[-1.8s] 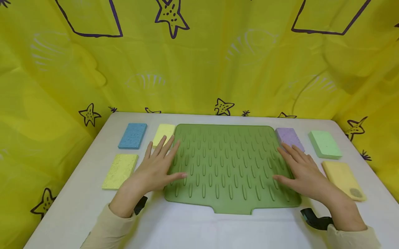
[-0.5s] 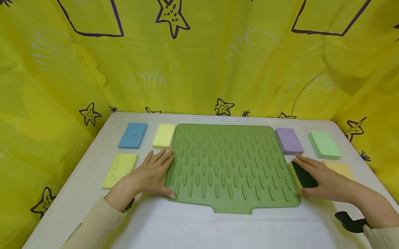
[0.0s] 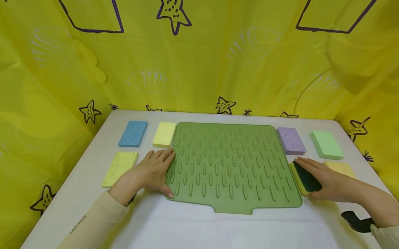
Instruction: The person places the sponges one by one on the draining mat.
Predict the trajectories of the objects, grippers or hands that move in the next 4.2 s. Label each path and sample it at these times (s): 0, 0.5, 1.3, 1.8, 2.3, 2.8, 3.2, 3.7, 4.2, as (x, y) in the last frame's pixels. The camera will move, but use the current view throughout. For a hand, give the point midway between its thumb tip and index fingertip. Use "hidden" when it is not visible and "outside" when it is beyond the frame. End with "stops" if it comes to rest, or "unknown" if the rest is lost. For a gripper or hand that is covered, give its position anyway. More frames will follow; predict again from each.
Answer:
dark green and yellow scouring sponge: (307, 176) (307, 176) (301, 173) (292, 171) (280, 170) (266, 169) (258, 170) (246, 171) (235, 171)
right hand: (303, 177) (302, 178) (297, 173) (289, 171) (275, 170) (261, 169) (252, 168) (240, 170) (230, 171)

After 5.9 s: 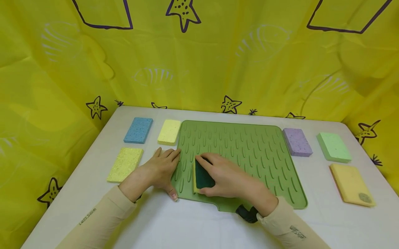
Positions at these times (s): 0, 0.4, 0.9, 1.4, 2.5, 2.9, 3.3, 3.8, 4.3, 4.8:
dark green and yellow scouring sponge: (205, 174) (199, 172) (194, 172) stops
right hand: (200, 173) (193, 172) (189, 171) (186, 174) (201, 165) (214, 162) (228, 159) (246, 159) (266, 161) (284, 163)

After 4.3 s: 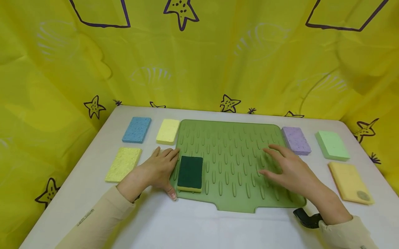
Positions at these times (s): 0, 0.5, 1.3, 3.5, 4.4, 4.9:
orange-yellow sponge with gray spot: (350, 182) (350, 182) (350, 182) hidden (326, 172) (312, 169)
right hand: (265, 160) (283, 162) (309, 163) unknown

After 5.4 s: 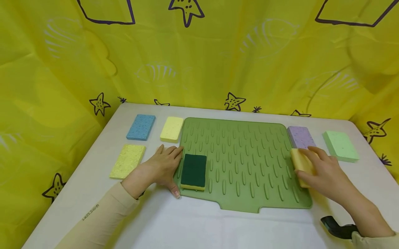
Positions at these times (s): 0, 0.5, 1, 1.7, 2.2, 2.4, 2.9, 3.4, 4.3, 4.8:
orange-yellow sponge with gray spot: (304, 167) (291, 166) (276, 167) (258, 169) (246, 171) (239, 173) (228, 172) (225, 175) stops
right hand: (302, 160) (289, 160) (275, 160) (257, 162) (244, 164) (239, 165) (227, 165) (221, 167) (221, 170) (232, 166)

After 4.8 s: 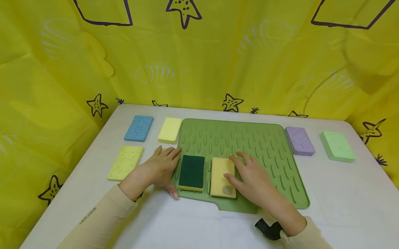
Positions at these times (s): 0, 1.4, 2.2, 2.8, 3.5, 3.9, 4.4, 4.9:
right hand: (230, 167) (282, 151) (294, 147) (297, 143) (293, 140) (293, 139) (297, 141) (297, 139)

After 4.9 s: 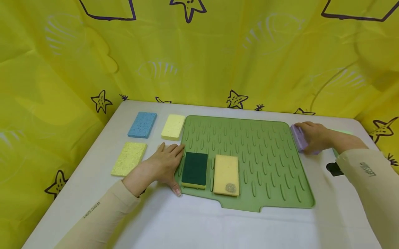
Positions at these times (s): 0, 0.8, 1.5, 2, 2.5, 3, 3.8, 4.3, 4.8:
purple sponge: (304, 139) (305, 138) (302, 139) (294, 143) (286, 150) (280, 156) (270, 165) (262, 172) (259, 176)
right hand: (303, 138) (306, 137) (302, 139) (295, 142) (285, 149) (280, 154) (269, 163) (259, 171) (256, 176)

